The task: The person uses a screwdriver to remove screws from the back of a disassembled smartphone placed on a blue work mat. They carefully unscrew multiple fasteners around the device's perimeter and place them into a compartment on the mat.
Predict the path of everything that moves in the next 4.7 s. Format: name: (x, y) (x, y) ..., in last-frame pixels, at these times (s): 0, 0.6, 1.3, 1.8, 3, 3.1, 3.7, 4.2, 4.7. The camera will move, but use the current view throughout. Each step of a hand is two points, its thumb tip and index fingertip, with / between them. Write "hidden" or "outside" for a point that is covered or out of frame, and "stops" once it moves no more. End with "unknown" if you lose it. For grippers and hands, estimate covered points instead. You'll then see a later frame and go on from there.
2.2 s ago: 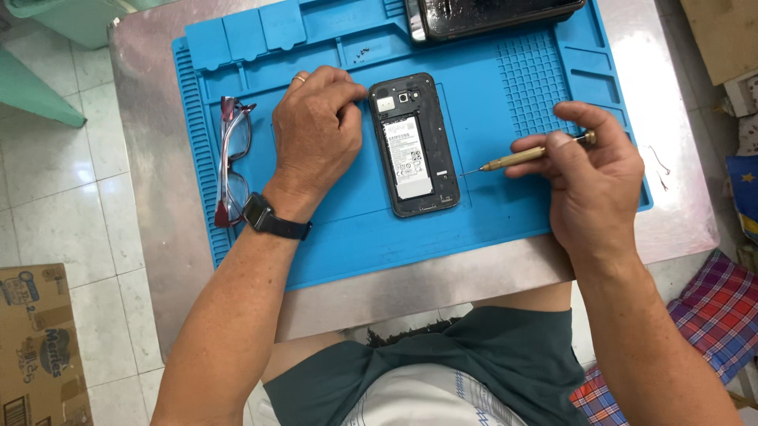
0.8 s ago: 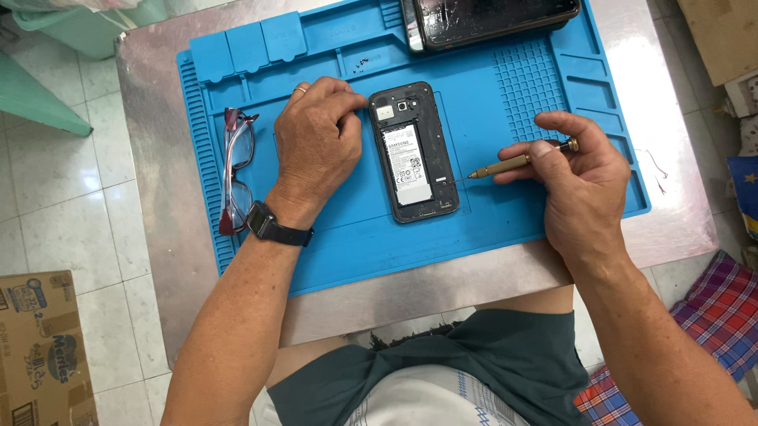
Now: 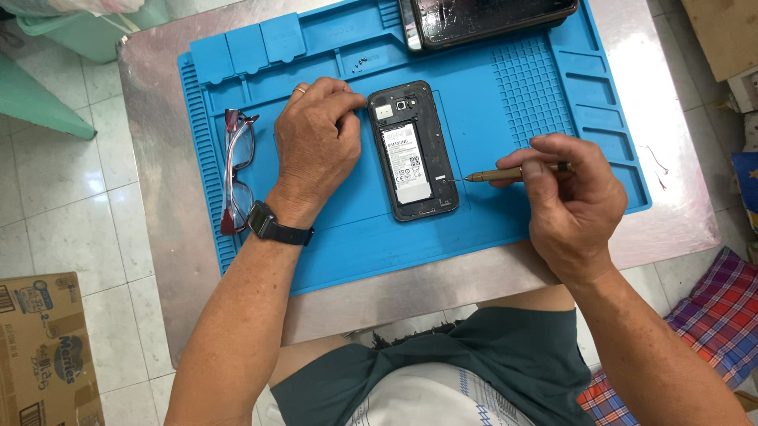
gold precision screwdriver: (514, 174) (510, 177) (477, 169) (452, 162) (470, 161) (479, 158) (516, 3) (421, 45) (412, 50)
left hand: (341, 115)/(365, 105) (343, 114)/(364, 106) (340, 116)/(362, 106) (337, 117)/(359, 106) (338, 116)/(361, 106) (338, 116)/(361, 105) (373, 119)/(361, 120) stops
right hand: (532, 160)/(535, 144) (528, 166)/(532, 155) (454, 165)/(436, 135) (456, 168)/(425, 138) (452, 154)/(447, 118) (455, 156)/(459, 116) outside (434, 23)/(427, 31) (423, 30)/(418, 41)

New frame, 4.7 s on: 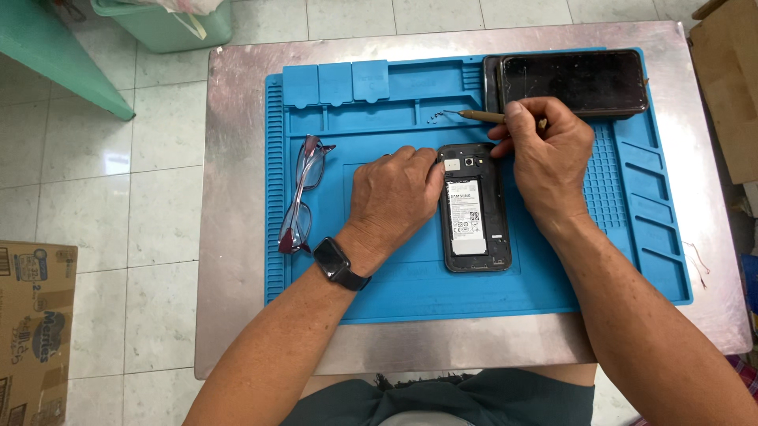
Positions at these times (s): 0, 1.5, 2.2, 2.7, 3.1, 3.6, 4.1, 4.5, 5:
gold precision screwdriver: (497, 117) (522, 110) (535, 105) (546, 123) (586, 223) (583, 275) (576, 279) (568, 278) (563, 277)
left hand: (444, 165)/(430, 165) (459, 106)/(452, 90) (435, 108)/(436, 121) (449, 160)/(440, 179) (457, 183)/(435, 192) stops
right hand: (513, 102)/(504, 110) (547, 94)/(531, 100) (557, 89)/(541, 102) (563, 114)/(559, 124) (607, 211)/(599, 213) (606, 264)/(600, 274) (600, 268)/(592, 278) (589, 270)/(584, 277) (581, 267)/(580, 277)

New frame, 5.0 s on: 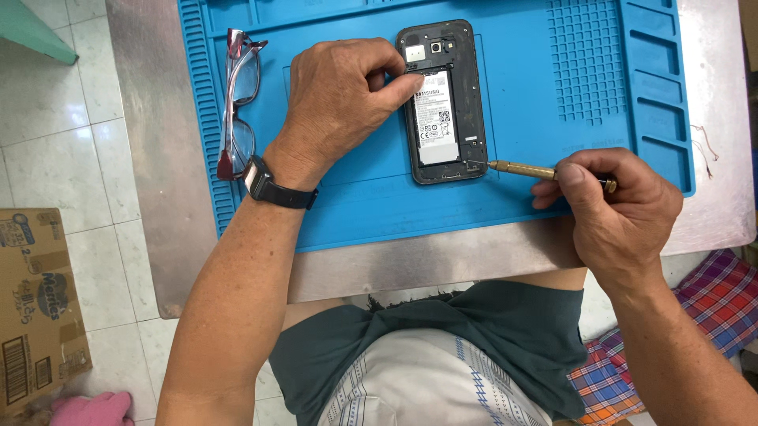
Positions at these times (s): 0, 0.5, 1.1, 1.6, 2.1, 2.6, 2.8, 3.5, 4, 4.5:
gold precision screwdriver: (545, 173) (540, 176) (546, 176) (534, 169) (519, 160) (512, 159) (511, 160) (510, 145) (505, 134) (536, 135)
left hand: (414, 76)/(395, 87) (415, 78)/(396, 88) (438, 143)/(444, 142) (430, 150)/(433, 151) (427, 153)/(424, 157) (431, 156)/(427, 156) (431, 157)/(423, 158) (438, 151)/(433, 152) (455, 156)/(436, 153) (458, 156)/(441, 152)
right hand: (565, 159)/(564, 171) (555, 165)/(557, 175) (564, 165)/(563, 176) (538, 155)/(543, 138) (518, 146)/(514, 116) (510, 145)/(507, 112) (510, 145)/(504, 114) (501, 125)/(498, 97) (498, 112)/(492, 77) (537, 106)/(539, 78)

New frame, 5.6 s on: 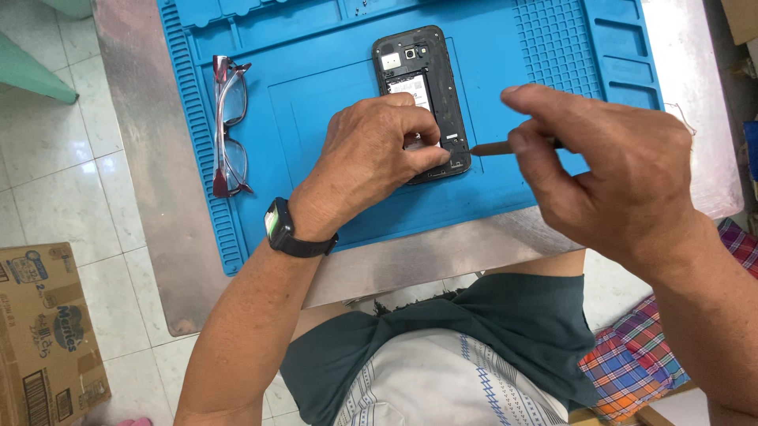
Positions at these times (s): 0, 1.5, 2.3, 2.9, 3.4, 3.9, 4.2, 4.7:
gold precision screwdriver: (509, 147) (507, 141) (484, 145) (482, 146) (494, 150) (552, 166) (544, 166) (541, 168)
left hand: (443, 152)/(429, 150) (446, 154)/(431, 152) (431, 157)/(442, 155) (425, 155)/(445, 156) (432, 160)/(442, 144) stops
right hand: (521, 129)/(515, 96) (516, 123)/(516, 87) (492, 123)/(479, 93) (489, 126)/(476, 98) (504, 134)/(495, 103) (573, 164)/(601, 118) (563, 169)/(583, 126) (559, 173)/(579, 127)

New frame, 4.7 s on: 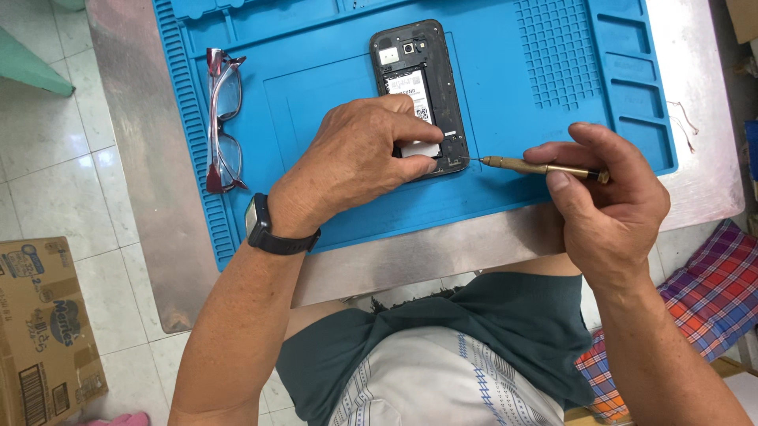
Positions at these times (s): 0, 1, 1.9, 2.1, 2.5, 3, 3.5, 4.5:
gold precision screwdriver: (538, 168) (536, 166) (531, 169) (529, 169) (511, 158) hidden hidden hidden
left hand: (426, 161)/(438, 137) (429, 163)/(438, 137) (431, 163)/(439, 139) (431, 163)/(439, 139) (432, 165)/(437, 139) (427, 160)/(434, 147) (422, 165)/(428, 144) (424, 164)/(419, 152)
right hand: (556, 173)/(577, 127) (555, 170)/(569, 126) (553, 171)/(561, 136) (546, 170)/(545, 131) (515, 156)/(493, 114) (442, 144)/(462, 118) (466, 124)/(423, 100) (461, 147)/(451, 108)

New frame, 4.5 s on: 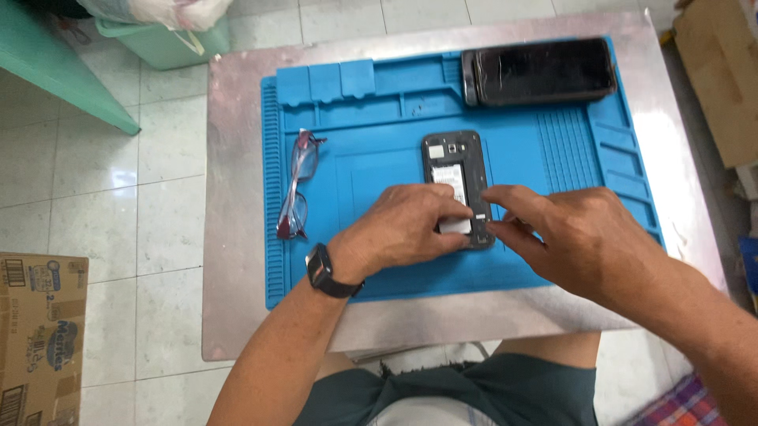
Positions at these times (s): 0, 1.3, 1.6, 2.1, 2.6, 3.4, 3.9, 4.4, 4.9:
gold precision screwdriver: hidden (461, 97) (459, 95) (550, 207) (551, 246) (543, 244) (543, 246) stops
left hand: (462, 239)/(458, 229) (465, 229)/(463, 229) (467, 230)/(470, 222) (436, 198)/(419, 217) (436, 202)/(437, 210) (439, 206)/(437, 213) (443, 209)/(436, 215) (475, 235)/(451, 233) (477, 235)/(448, 235)
right hand: (496, 229)/(491, 200) (460, 81)/(470, 72) (461, 82)/(468, 74) (562, 195)/(563, 186) (560, 234)/(567, 229) (553, 233)/(559, 227) (550, 233)/(560, 226) (547, 240)/(562, 230) (547, 242)/(560, 231)

